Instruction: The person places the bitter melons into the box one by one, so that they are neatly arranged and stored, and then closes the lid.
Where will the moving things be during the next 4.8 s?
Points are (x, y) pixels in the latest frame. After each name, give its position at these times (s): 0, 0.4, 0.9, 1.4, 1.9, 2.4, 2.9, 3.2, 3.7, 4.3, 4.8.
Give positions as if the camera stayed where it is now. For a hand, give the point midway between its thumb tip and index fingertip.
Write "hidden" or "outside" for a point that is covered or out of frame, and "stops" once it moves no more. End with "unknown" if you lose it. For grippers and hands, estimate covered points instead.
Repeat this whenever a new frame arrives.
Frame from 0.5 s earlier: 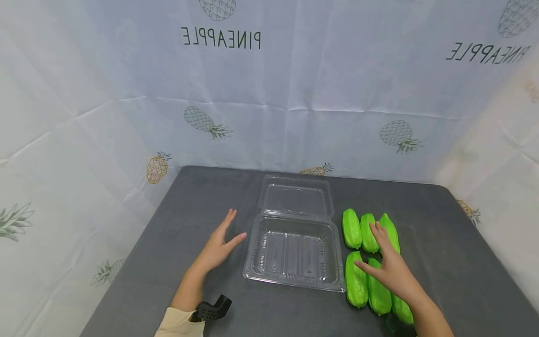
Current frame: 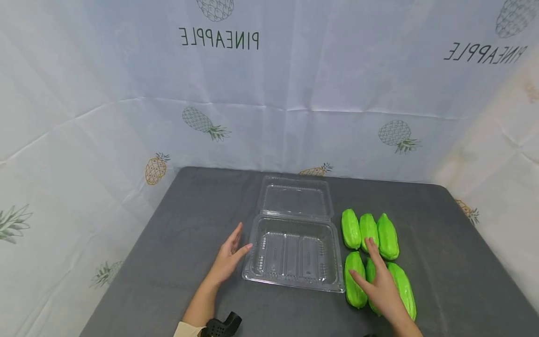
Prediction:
green bitter melon: (355, 281) (355, 281) (353, 279) (347, 278) (346, 276) (347, 277) (356, 272) (355, 260) (339, 244) (291, 243) (274, 244)
left hand: (245, 236) (252, 247) (248, 250) (245, 251) (246, 251) (250, 254) (251, 255) (251, 255) stops
right hand: (360, 255) (356, 260) (349, 264) (340, 268) (341, 267) (342, 267) (356, 259) (352, 247) (337, 231) (291, 229) (272, 231)

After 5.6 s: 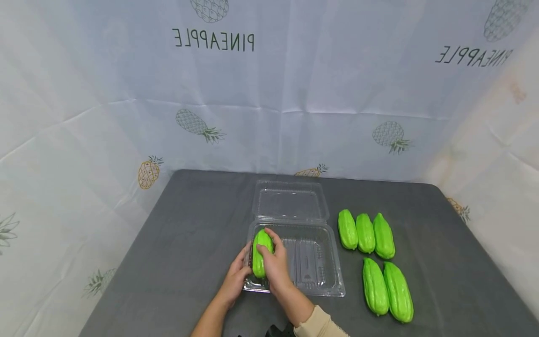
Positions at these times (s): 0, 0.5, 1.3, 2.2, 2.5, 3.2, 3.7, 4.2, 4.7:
right hand: (261, 239) (258, 244) (257, 248) (259, 242) (258, 243) (263, 240) (277, 238) (326, 243) (364, 245)

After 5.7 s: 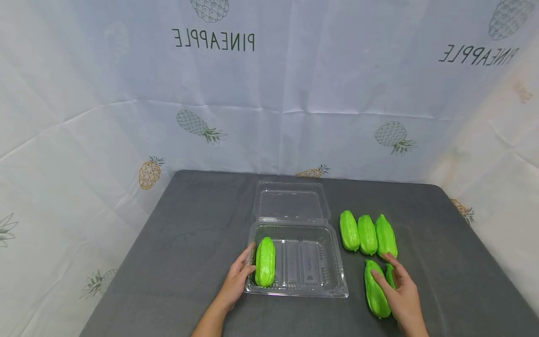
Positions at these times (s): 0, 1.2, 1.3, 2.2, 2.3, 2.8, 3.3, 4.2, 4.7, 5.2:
green bitter melon: (377, 290) (372, 287) (371, 286) (368, 285) (368, 285) (368, 285) (367, 286) (357, 271) (334, 257) (312, 249)
right hand: (383, 261) (370, 273) (369, 274) (366, 273) (366, 273) (366, 274) (367, 274) (355, 256) (336, 241) (314, 235)

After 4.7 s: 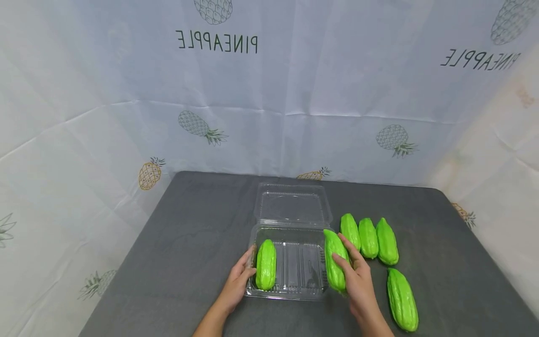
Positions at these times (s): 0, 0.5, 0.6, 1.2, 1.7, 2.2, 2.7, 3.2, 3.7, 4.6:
green bitter melon: (336, 260) (313, 252) (310, 251) (287, 255) (281, 255) (285, 258) (283, 260) (284, 264) (283, 265) hidden
right hand: (338, 244) (316, 237) (311, 236) (288, 240) (281, 242) (282, 245) (279, 247) (280, 250) (278, 254) unknown

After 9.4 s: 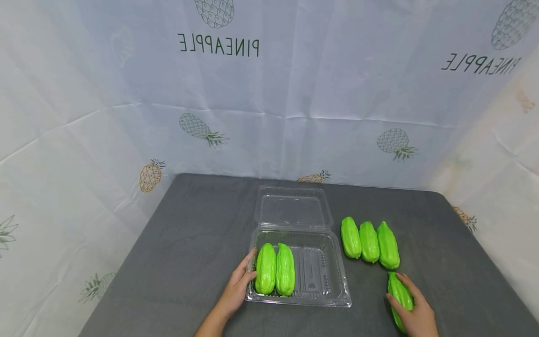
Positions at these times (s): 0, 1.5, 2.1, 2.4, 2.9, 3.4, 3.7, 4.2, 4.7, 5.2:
green bitter melon: (402, 303) (403, 293) (390, 283) (378, 276) (358, 259) (340, 256) (330, 256) (315, 256) (308, 257) (305, 264)
right hand: (394, 286) (398, 276) (386, 267) (374, 258) (356, 244) (338, 242) (327, 241) (311, 242) (303, 244) (300, 251)

